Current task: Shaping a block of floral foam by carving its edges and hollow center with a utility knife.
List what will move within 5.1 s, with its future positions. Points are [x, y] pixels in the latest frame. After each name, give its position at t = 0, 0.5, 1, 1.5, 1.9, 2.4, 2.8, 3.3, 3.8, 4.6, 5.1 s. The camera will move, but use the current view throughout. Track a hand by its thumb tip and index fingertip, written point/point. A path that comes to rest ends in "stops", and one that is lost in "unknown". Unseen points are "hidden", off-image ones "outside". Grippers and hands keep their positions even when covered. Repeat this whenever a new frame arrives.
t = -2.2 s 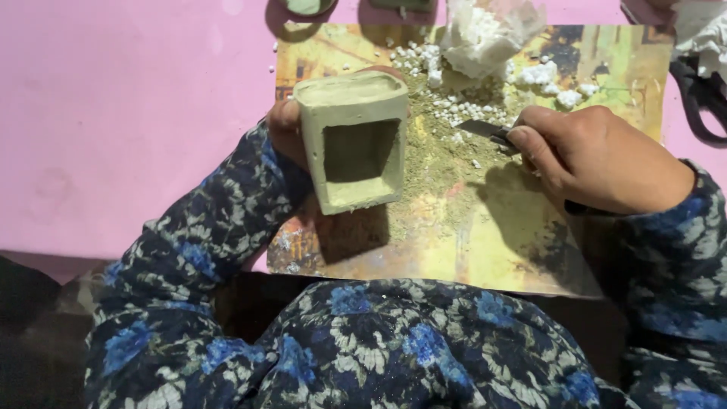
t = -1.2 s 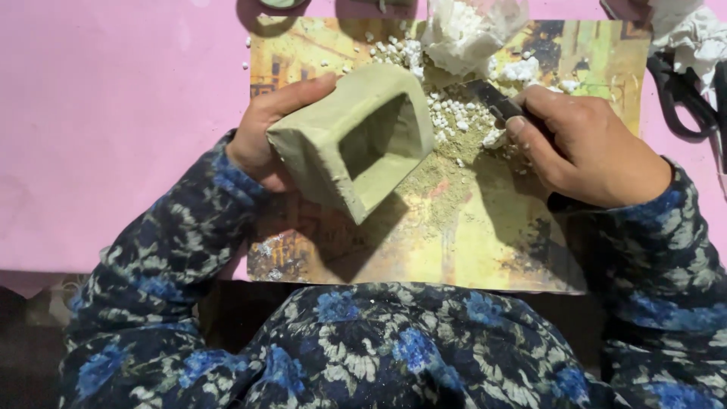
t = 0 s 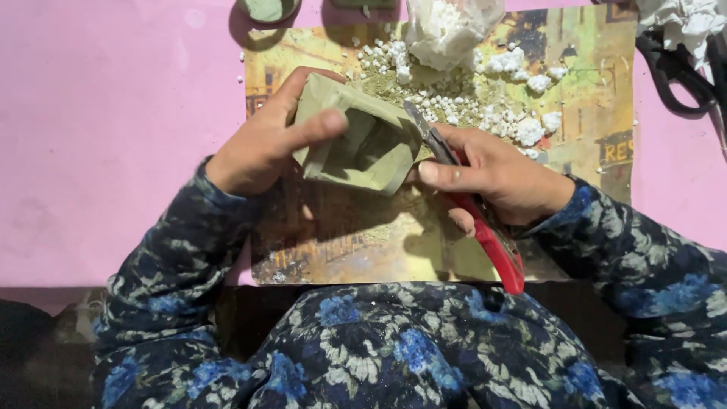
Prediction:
hollow green foam block: [358, 136] [367, 152] [370, 152] [383, 156] [386, 159] [387, 159] [392, 158] [394, 163] [393, 159] stops
red utility knife: [466, 199] [471, 198] [427, 178] [451, 169] [472, 161] [479, 155] [478, 164] [483, 162] hidden hidden hidden
left hand: [328, 116]/[336, 67] [340, 174]/[350, 89] [382, 193]/[354, 109] [396, 195]/[372, 117] [369, 190]/[382, 116] [375, 185]/[382, 116] [378, 180]/[381, 118] [369, 188]/[385, 121] [373, 189]/[385, 117] [383, 191]/[384, 114] [383, 180]/[382, 116]
right hand: [425, 173]/[401, 165] [429, 162]/[410, 168] [442, 181]/[460, 188] [429, 162]/[440, 164] [433, 161]/[443, 158] [435, 152]/[447, 152] [431, 155]/[451, 167] [444, 161]/[455, 158] [438, 143]/[456, 149] [425, 158]/[439, 162] [423, 166]/[436, 169]

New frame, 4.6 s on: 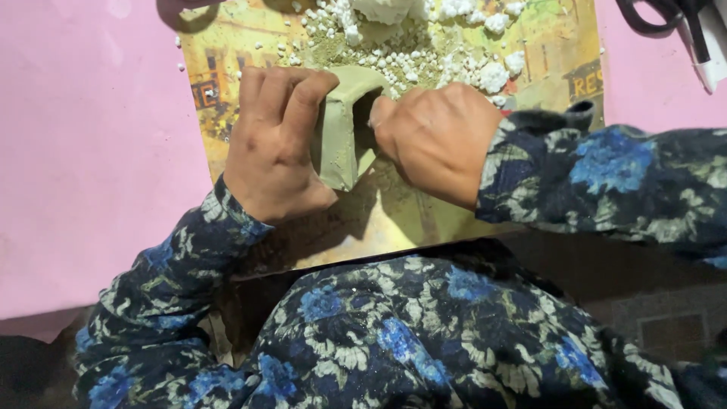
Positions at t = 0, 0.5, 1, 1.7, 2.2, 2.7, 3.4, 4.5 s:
left hand: [350, 164]/[330, 77] [348, 152]/[329, 79] [346, 152]/[333, 76] [351, 148]/[328, 76] [349, 145]/[329, 76] [351, 153]/[330, 78] [340, 162]/[334, 81] [354, 158]/[331, 78]
right hand: [391, 120]/[408, 123] [392, 129]/[408, 130] [392, 137]/[407, 136] [395, 119]/[405, 117] [396, 128]/[408, 130] [408, 112]/[422, 115] [400, 129]/[431, 144] [404, 131]/[409, 131]

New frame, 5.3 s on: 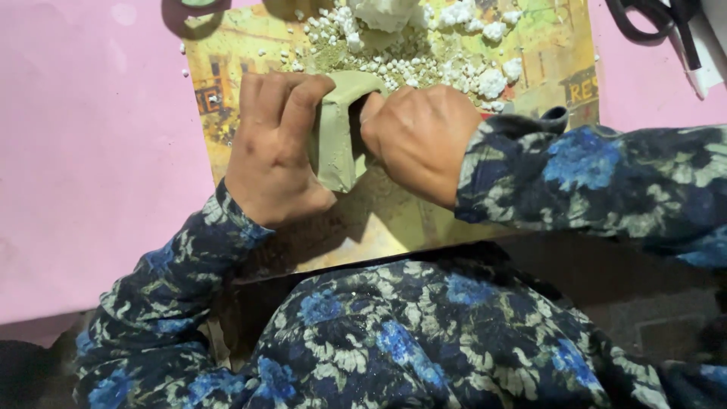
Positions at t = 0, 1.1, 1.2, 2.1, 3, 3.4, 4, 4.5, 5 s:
left hand: [348, 150]/[326, 77] [348, 153]/[325, 83] [345, 155]/[327, 82] [344, 162]/[328, 81] [353, 163]/[326, 82] [348, 164]/[327, 80] [352, 151]/[323, 79] [351, 154]/[320, 83] [341, 167]/[329, 85]
right hand: [387, 122]/[399, 121] [400, 129]/[409, 124] [403, 142]/[414, 143] [412, 100]/[438, 119] [403, 127]/[422, 133] [399, 109]/[419, 115] [409, 114]/[419, 116] [391, 128]/[405, 131] [405, 143]/[419, 150]

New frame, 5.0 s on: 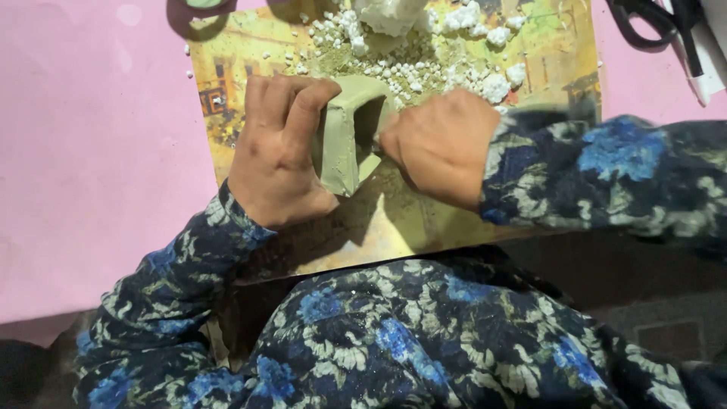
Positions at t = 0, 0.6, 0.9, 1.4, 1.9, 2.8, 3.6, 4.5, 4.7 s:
hollow green foam block: [352, 133] [348, 134] [347, 135] [347, 132] [343, 93] [351, 121] [368, 147] [393, 147] [392, 127]
red utility knife: hidden hidden hidden hidden [572, 107] [525, 86] [527, 69] stops
left hand: [344, 168]/[333, 87] [348, 161]/[330, 86] [353, 159]/[331, 86] [350, 159]/[329, 82] [347, 129]/[395, 128] [349, 169]/[310, 65] [329, 104]/[380, 119] [392, 206]/[353, 91] [373, 182]/[347, 96]
right hand: [407, 146]/[420, 153] [395, 144]/[413, 150] [393, 144]/[414, 151] [386, 132]/[400, 131] [489, 123]/[503, 109] [476, 91]/[472, 30] [445, 240]/[418, 63] [394, 206]/[422, 86] [408, 182]/[425, 79]

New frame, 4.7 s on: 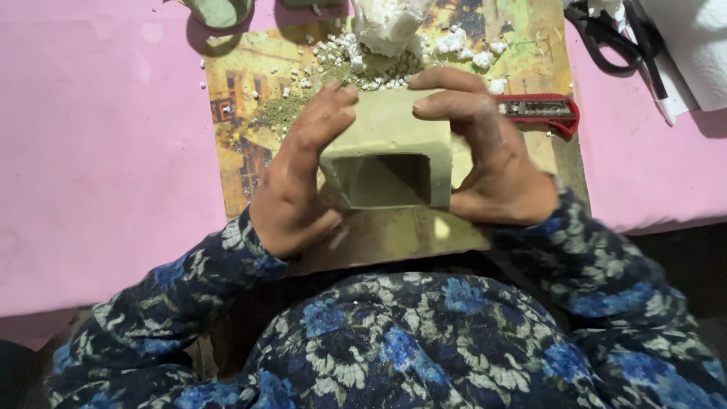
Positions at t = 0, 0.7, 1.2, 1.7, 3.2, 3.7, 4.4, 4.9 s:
hollow green foam block: [389, 150] [357, 122] [331, 85] [328, 98] [337, 131] [329, 126] [322, 124] [311, 119]
left hand: [369, 200]/[352, 121] [371, 178]/[344, 65] [368, 148]/[279, 37] [378, 160]/[292, 43] [279, 160]/[330, 83] [273, 124]/[334, 83] [269, 156]/[320, 80] [271, 160]/[313, 83]
right hand: [401, 201]/[420, 109] [408, 118]/outside [373, 103]/outside [345, 73]/[345, 52] [389, 178]/[364, 100] [361, 193]/[364, 151] [408, 200]/[395, 174] [337, 250]/[329, 193]

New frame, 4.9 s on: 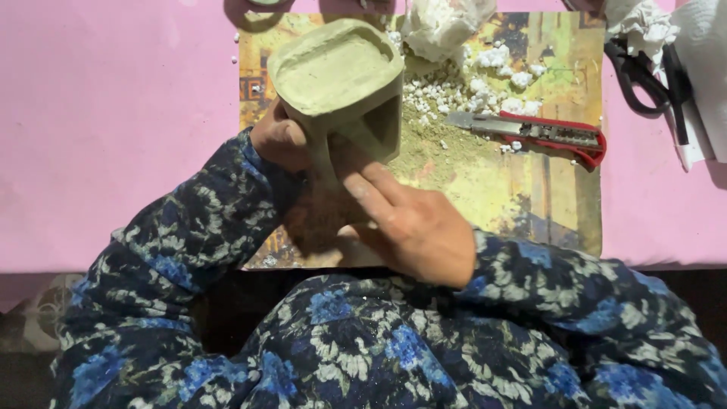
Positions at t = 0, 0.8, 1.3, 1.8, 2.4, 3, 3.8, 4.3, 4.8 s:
red utility knife: [529, 132] [511, 131] [488, 178] [440, 157] [427, 176] [424, 160] [419, 170] [417, 177] [418, 169]
left hand: [297, 137]/[345, 66] [279, 101]/[345, 71] [316, 166]/[340, 58] [325, 185]/[351, 67] [312, 179]/[331, 59] [316, 175]/[336, 66] [315, 179]/[338, 66] [313, 178]/[336, 69] [307, 180]/[336, 64]
right hand: [349, 237]/[350, 179] [518, 148]/[525, 117] [502, 201]/[490, 151] [420, 190]/[407, 147] [414, 214]/[398, 167] [412, 196]/[401, 151] [407, 209]/[391, 160] [407, 215]/[388, 168] [410, 204]/[392, 160]

